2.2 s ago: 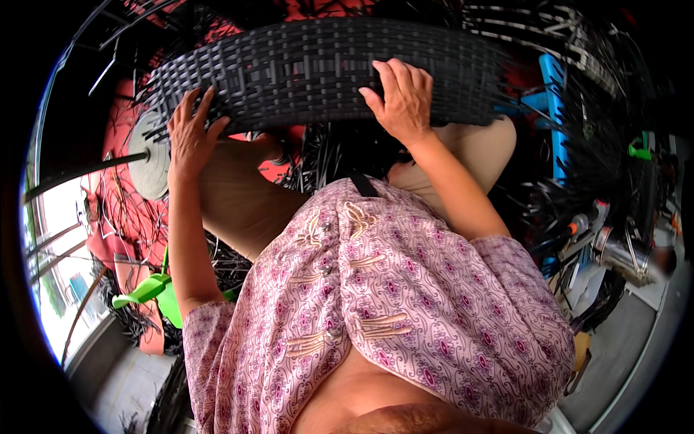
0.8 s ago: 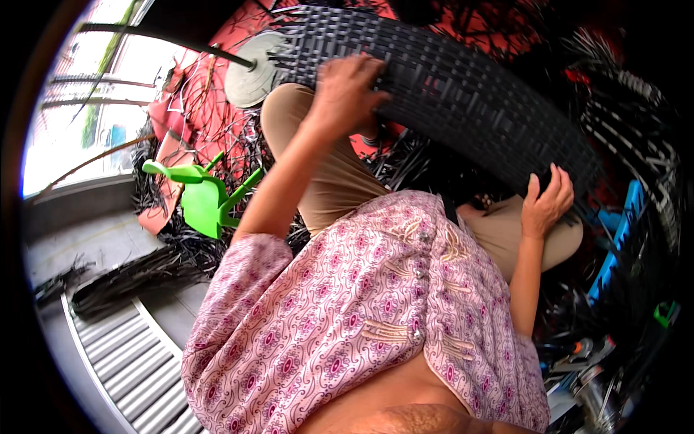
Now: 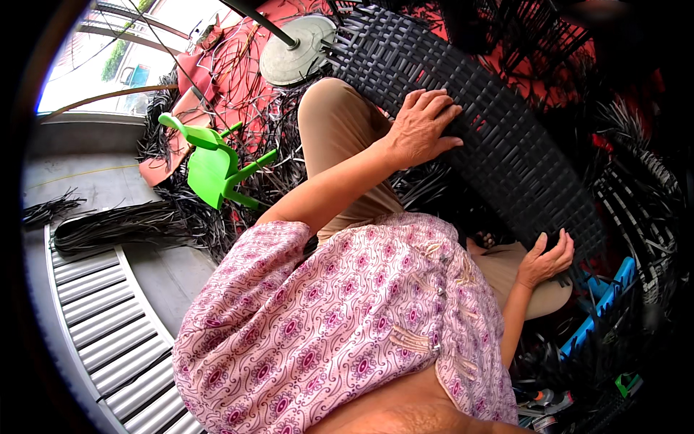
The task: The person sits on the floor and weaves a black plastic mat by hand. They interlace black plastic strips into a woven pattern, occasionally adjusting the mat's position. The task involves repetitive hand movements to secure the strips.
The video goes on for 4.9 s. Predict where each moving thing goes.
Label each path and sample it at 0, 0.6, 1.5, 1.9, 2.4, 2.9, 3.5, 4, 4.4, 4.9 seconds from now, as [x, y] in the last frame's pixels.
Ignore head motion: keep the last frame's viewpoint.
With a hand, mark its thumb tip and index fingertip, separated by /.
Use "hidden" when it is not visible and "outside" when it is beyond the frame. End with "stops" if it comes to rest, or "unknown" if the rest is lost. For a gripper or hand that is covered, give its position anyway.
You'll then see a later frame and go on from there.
black woven plastic mat: [483, 122] [499, 141] [510, 155] [529, 172] [522, 166] [518, 166] [516, 160] [501, 141] [495, 136] [491, 134]
left hand: [459, 136]/[459, 104] [382, 66]/[370, 45] [493, 182]/[508, 162] [488, 177]/[500, 155] [487, 174]/[500, 153] [488, 175]/[501, 153] [488, 175]/[501, 154] [485, 180]/[500, 160] stops
right hand: [546, 233]/[564, 230] [576, 244]/[594, 255] [563, 236]/[582, 251] [577, 255]/[591, 265] [583, 382]/[583, 379] [547, 361]/[551, 355] [553, 361]/[554, 361] [537, 358]/[540, 354] [542, 362]/[544, 358] [556, 360]/[561, 359]

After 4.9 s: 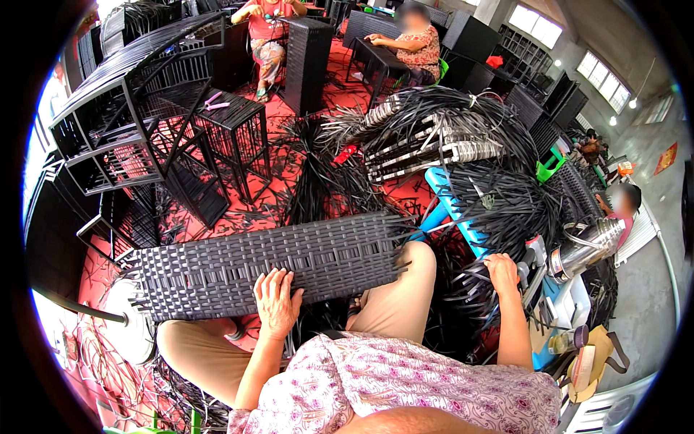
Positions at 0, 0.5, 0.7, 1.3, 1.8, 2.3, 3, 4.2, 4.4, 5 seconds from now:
long black plastic strip: hidden [492, 262] [459, 297] [406, 322] [316, 321] [316, 316] [313, 321] [399, 239] stops
left hand: [300, 293]/[290, 274] [300, 293]/[290, 275] [300, 292]/[290, 275] [303, 318]/[301, 313] [308, 325]/[306, 323] [311, 320]/[311, 310] [301, 318]/[304, 314] [207, 290]/[223, 294] [208, 295]/[225, 297] [211, 300]/[226, 304]
right hand: [488, 264]/[488, 260] [491, 253]/[493, 250] [422, 260]/[419, 255] [304, 316]/[313, 325] [316, 317]/[319, 329] [319, 317]/[319, 326] [322, 319]/[320, 320] [351, 213]/[352, 214] stops

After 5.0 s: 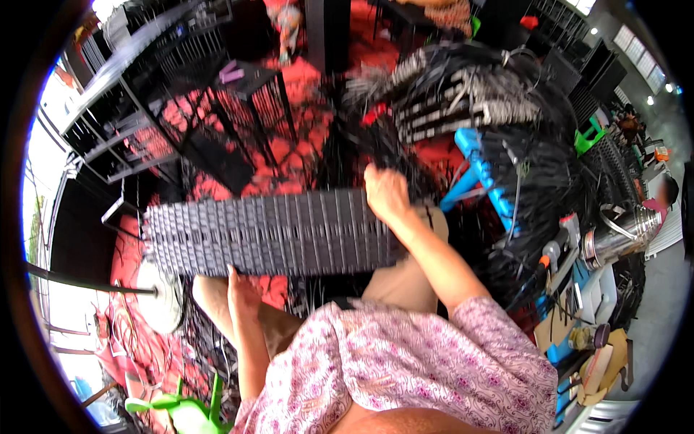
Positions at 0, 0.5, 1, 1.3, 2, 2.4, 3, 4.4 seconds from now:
black woven plastic mat: [271, 232] [296, 237] [309, 235] [313, 237] [318, 234] [313, 237] [311, 239] [310, 242]
long black plastic strip: [425, 212] [428, 217] [416, 237] [428, 223] [433, 213] [436, 212] [438, 211] [421, 234]
left hand: [227, 266]/[242, 270] [290, 270]/[296, 270] [394, 231]/[379, 234] [391, 232]/[377, 235] [383, 233]/[377, 233] [384, 237]/[378, 232] [386, 239]/[378, 234] [367, 247]/[368, 248]
right hand: [370, 177]/[373, 178] [432, 208]/[425, 210] [418, 244]/[412, 242] [411, 240]/[406, 238] [402, 237]/[397, 237] [400, 236]/[396, 238] [397, 234]/[397, 235] [380, 253]/[380, 246]

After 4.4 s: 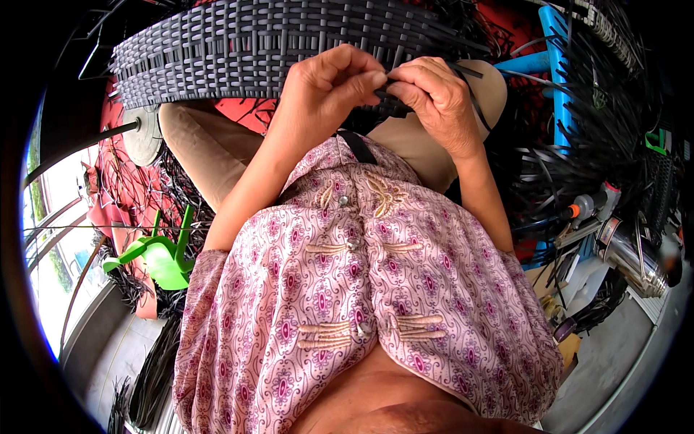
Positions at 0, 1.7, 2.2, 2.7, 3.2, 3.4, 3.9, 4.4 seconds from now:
black woven plastic mat: [284, 46] [277, 45] [271, 48] [266, 47] [258, 47] [259, 46] [260, 43] [278, 46]
long black plastic strip: [464, 82] [464, 57] [465, 58] [471, 61] [468, 59] [470, 59] [451, 69] [383, 40]
left hand: [373, 70]/[375, 71] [380, 58]/[374, 52] [379, 66]/[375, 56] [378, 57]/[372, 62] [365, 58]/[362, 55] [362, 52]/[357, 51] [350, 46]/[344, 48] [334, 32]/[329, 36]
right hand: [392, 84]/[395, 74] [398, 59]/[398, 57] [395, 60]/[395, 57] [395, 61]/[395, 57] [388, 86]/[390, 66] [389, 79]/[393, 60] [385, 65]/[392, 55] [432, 40]/[430, 32]

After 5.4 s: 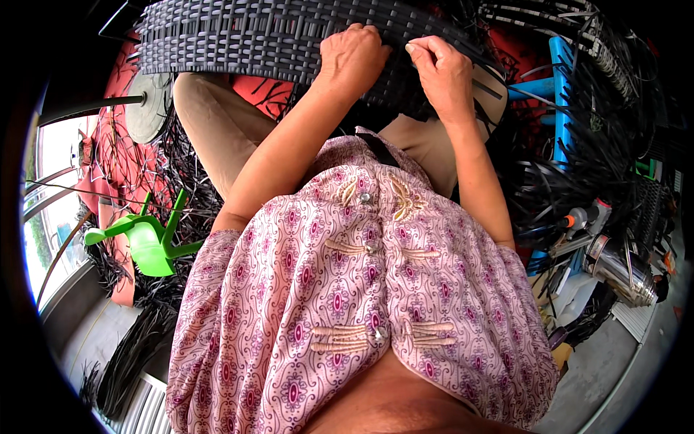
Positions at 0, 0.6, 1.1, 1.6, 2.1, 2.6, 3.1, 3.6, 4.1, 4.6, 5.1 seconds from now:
black woven plastic mat: [323, 37] [324, 40] [318, 39] [313, 33] [310, 39] [313, 38] [310, 35] [306, 34] [306, 34] [311, 35] [312, 32]
long black plastic strip: [406, 46] [387, 49] [384, 48] [368, 29] [365, 33] [365, 42] [354, 39] [350, 35] [331, 26] [343, 24] [331, 31]
left hand: [387, 47]/[369, 44] [379, 42]/[373, 41] [379, 48]/[372, 44] [342, 23]/[337, 25] [346, 35]/[335, 34] [349, 35]/[337, 37] [343, 34]/[339, 33] [344, 39]/[343, 34] [304, 25]/[306, 26] [323, 31]/[314, 30] [318, 28]/[315, 29]
right hand: [412, 46]/[415, 49] [393, 47]/[397, 52] [392, 44]/[395, 48] [387, 38]/[397, 21] [370, 28]/[369, 33] [370, 40]/[370, 45] [359, 40]/[364, 42] [356, 35]/[359, 36] [348, 33]/[353, 19] [345, 20]/[345, 22] [338, 31]/[341, 31]

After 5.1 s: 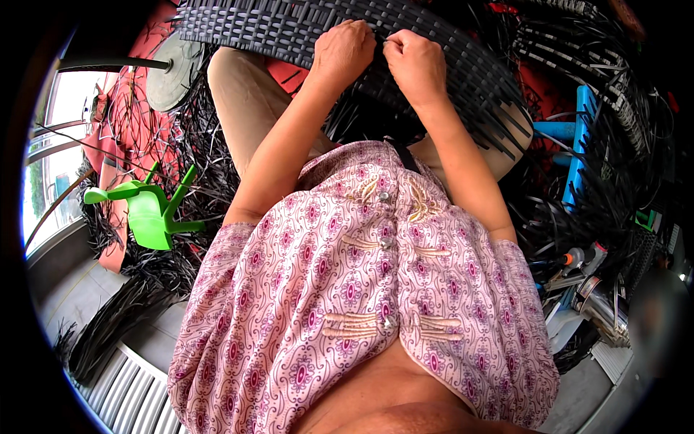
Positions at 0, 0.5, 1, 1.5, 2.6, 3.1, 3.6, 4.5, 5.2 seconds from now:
long black plastic strip: [382, 40] [381, 38] [374, 41] [343, 14] [363, 36] [371, 33] [364, 27] [367, 28] [354, 30]
left hand: [369, 34]/[365, 34] [375, 40]/[372, 34] [366, 34]/[362, 35] [327, 7]/[326, 10] [354, 30]/[349, 27] [366, 34]/[361, 34] [342, 22]/[340, 23] [355, 27]/[342, 24] [344, 24]/[340, 20]
right hand: [390, 42]/[391, 43] [389, 39]/[388, 37] [384, 43]/[390, 33] [354, 17]/[353, 13] [372, 37]/[372, 33] [380, 32]/[377, 30] [382, 32]/[386, 10] [370, 23]/[375, 31] [361, 27]/[365, 29]

